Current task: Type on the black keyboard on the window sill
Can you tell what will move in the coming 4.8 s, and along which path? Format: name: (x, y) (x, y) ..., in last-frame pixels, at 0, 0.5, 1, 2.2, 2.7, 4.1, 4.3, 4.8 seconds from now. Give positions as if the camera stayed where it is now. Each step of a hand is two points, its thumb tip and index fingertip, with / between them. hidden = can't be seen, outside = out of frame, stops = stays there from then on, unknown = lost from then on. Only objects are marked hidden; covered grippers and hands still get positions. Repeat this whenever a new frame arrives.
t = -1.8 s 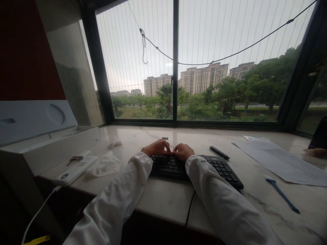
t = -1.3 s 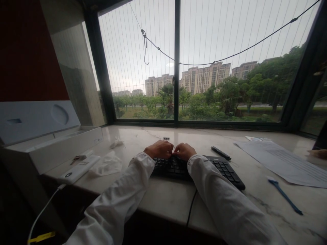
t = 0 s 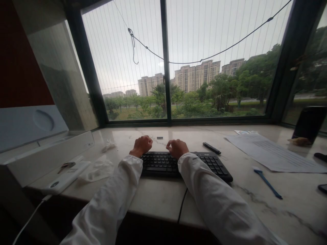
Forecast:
small black keycap: (158, 138) (158, 138) (158, 138) (166, 148) (166, 149) (168, 153) stops
left hand: (152, 141)/(151, 143) (155, 138)/(155, 140) (159, 139)/(158, 138) (166, 150)/(167, 146) (167, 150)/(167, 146) (166, 153)/(169, 154) stops
right hand: (167, 147)/(168, 147) (190, 144)/(190, 143) (186, 145)/(184, 144) (170, 150)/(170, 146) (169, 149)/(169, 147) (171, 153)/(171, 152) stops

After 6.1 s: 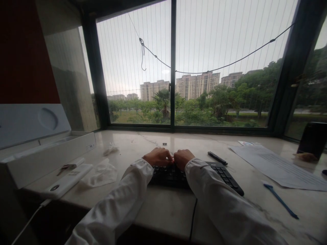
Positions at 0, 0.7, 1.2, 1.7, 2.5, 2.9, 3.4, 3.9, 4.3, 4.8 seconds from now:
small black keycap: (164, 144) (164, 144) (164, 144) (164, 144) (165, 144) (168, 146) (172, 149) (178, 154) stops
small black keycap: (166, 144) (166, 144) (166, 144) (166, 144) (167, 144) (169, 147) (174, 154) hidden hidden hidden
left hand: (172, 163)/(172, 163) (170, 156)/(172, 156) (162, 150)/(161, 150) (156, 148)/(154, 149) (166, 144)/(166, 144) (173, 149)/(173, 147) (170, 148)/(171, 142) (179, 156)/(180, 147) (179, 157)/(180, 147) (177, 156)/(178, 156)
right hand: (175, 162)/(176, 160) (180, 158)/(176, 158) (185, 156)/(182, 154) (181, 160)/(180, 158) (179, 161)/(176, 158) (179, 161)/(177, 157) (180, 160)/(179, 157) (178, 152)/(180, 154) (178, 154)/(181, 156) (178, 156)/(181, 157)

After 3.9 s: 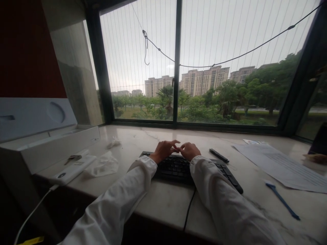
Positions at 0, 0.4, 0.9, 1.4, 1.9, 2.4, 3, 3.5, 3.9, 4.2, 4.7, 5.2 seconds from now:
small black keycap: (178, 150) (177, 149) (177, 151) (178, 155) (179, 156) (179, 157) hidden hidden hidden hidden hidden hidden
left hand: (179, 152)/(181, 142) (178, 152)/(180, 143) (176, 152)/(177, 151) (176, 154)/(177, 155) (176, 156)/(178, 157) (175, 156)/(178, 156) (177, 157)/(175, 158) (175, 158)/(174, 159) (174, 158)/(176, 159) (175, 158)/(176, 159) (176, 158)/(173, 158) (174, 157)/(172, 159)
right hand: (178, 148)/(180, 150) (178, 149)/(181, 151) (178, 151)/(181, 153) (179, 157)/(179, 155) (180, 157)/(180, 156) (180, 157)/(180, 155) (180, 158)/(180, 156) (179, 156)/(180, 154) (180, 157)/(179, 154) (180, 157)/(179, 154) (180, 158)/(181, 158) unknown

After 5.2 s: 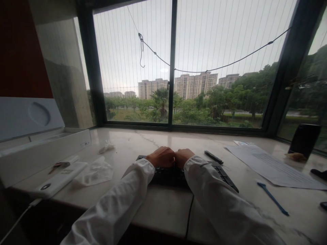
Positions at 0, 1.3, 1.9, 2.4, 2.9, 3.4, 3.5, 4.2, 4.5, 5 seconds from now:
small black keycap: hidden (170, 152) (170, 152) (170, 152) (169, 153) (168, 153) (168, 154) (165, 145) (170, 150) (173, 150)
left hand: (172, 161)/(170, 163) (167, 152)/(165, 155) (165, 153)/(165, 152) (162, 150)/(163, 150) (167, 147)/(169, 143) (170, 150)/(167, 151) (170, 153)/(168, 152) (168, 146)/(167, 145) (172, 152)/(173, 145) (175, 153)/(175, 147)

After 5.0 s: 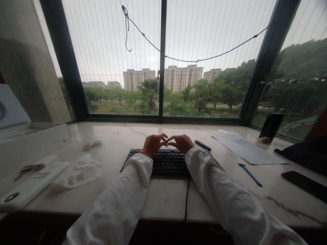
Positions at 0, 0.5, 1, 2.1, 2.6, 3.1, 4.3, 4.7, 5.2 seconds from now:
small black keycap: (167, 142) (169, 142) (170, 142) (168, 145) (166, 147) (166, 149) hidden hidden hidden
left hand: (169, 145)/(168, 139) (170, 144)/(170, 140) (169, 143)/(170, 143) (168, 144)/(168, 144) (167, 146)/(167, 147) (167, 148)/(167, 149) stops
right hand: (168, 143)/(168, 140) (169, 143)/(170, 141) (170, 144)/(171, 143) (172, 146)/(171, 144) (173, 147)/(171, 146) (174, 151)/(171, 150) (174, 156)/(171, 152) (171, 154)/(170, 151) (171, 154)/(171, 151)

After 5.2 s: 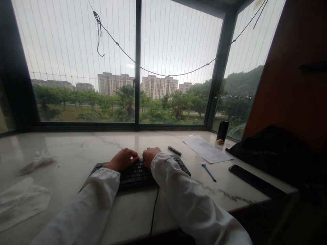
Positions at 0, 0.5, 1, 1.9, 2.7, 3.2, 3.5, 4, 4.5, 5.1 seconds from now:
white tissue sheet: (21, 203) (21, 203) (21, 203) (21, 203) (21, 203) (18, 200) (107, 159) (117, 158) (110, 170) (108, 173)
left hand: (138, 158)/(138, 160) (139, 158)/(138, 160) (138, 158)/(137, 160) (127, 144)/(122, 149) (93, 154)/(96, 150) (28, 203)/(25, 205) (108, 164)/(103, 165) (123, 168)/(127, 164) (113, 177)/(113, 173) (108, 179)/(111, 176)
right hand: (144, 164)/(144, 161) (145, 163)/(145, 159) (143, 160)/(142, 159) (161, 141)/(165, 142) (147, 148)/(150, 148) (136, 154)/(138, 155) (121, 156)/(116, 164) (122, 156)/(116, 159) (111, 169)/(109, 174) (109, 171)/(104, 171)

